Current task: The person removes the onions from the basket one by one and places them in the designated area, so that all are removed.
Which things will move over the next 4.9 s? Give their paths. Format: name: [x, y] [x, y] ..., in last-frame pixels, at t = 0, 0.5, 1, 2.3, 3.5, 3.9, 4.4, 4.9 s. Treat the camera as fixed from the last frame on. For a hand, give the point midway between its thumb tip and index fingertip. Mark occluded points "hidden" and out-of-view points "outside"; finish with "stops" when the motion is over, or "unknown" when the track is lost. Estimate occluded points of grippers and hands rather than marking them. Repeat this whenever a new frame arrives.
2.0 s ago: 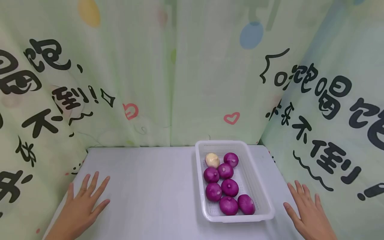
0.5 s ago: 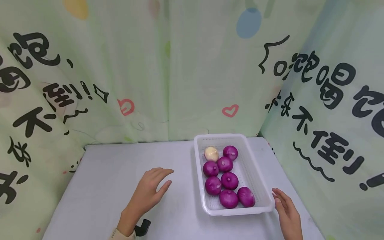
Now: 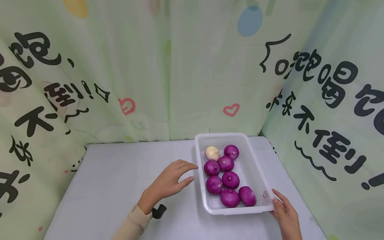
purple onion: [214, 185] [214, 185] [214, 185] [214, 187] [210, 168] [197, 152] [183, 150] [173, 151]
left hand: [201, 172] [215, 176] [222, 180] [221, 186] [215, 167] [204, 152] [189, 148] [179, 149]

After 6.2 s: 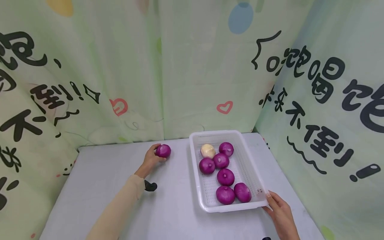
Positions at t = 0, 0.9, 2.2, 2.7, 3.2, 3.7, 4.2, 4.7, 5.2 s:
left hand: [169, 151] [167, 148] [207, 154] [214, 159] [214, 162] [214, 165] [213, 166] [217, 164] [218, 160]

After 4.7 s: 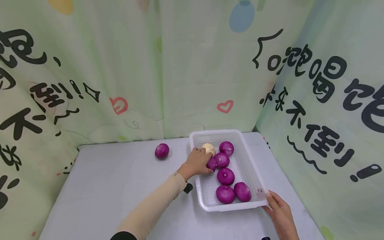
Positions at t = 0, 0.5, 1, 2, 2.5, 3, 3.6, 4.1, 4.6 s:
purple onion: [209, 164] [211, 160] [203, 155] [167, 155] [149, 157] [144, 157] [148, 157] stops
left hand: [217, 163] [218, 159] [211, 154] [174, 155] [157, 156] [153, 155] [157, 156] stops

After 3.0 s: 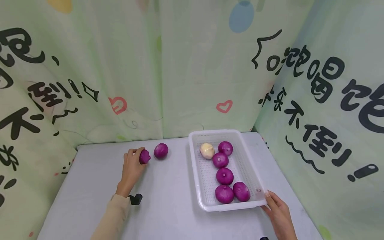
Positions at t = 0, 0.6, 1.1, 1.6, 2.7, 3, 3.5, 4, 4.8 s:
left hand: [152, 155] [156, 156] [159, 155] [157, 155] [159, 156] [160, 155] [172, 155] [195, 162] [228, 185]

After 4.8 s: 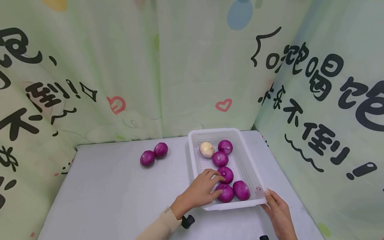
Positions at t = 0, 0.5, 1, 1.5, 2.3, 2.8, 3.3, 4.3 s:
purple onion: [224, 193] [224, 193] [225, 193] [225, 193] [224, 185] [210, 165] [193, 158] [174, 160]
left hand: [228, 183] [234, 191] [235, 193] [234, 193] [232, 182] [219, 162] [202, 156] [184, 161]

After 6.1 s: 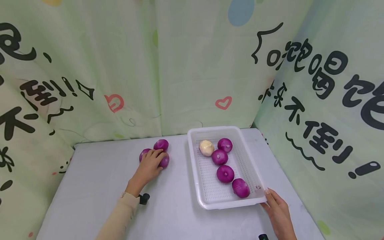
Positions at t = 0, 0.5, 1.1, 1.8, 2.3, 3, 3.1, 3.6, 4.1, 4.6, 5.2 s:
left hand: [171, 160] [170, 161] [173, 166] [198, 169] [215, 173] [226, 169] [227, 168] [227, 165] [228, 169] [227, 171] [228, 173]

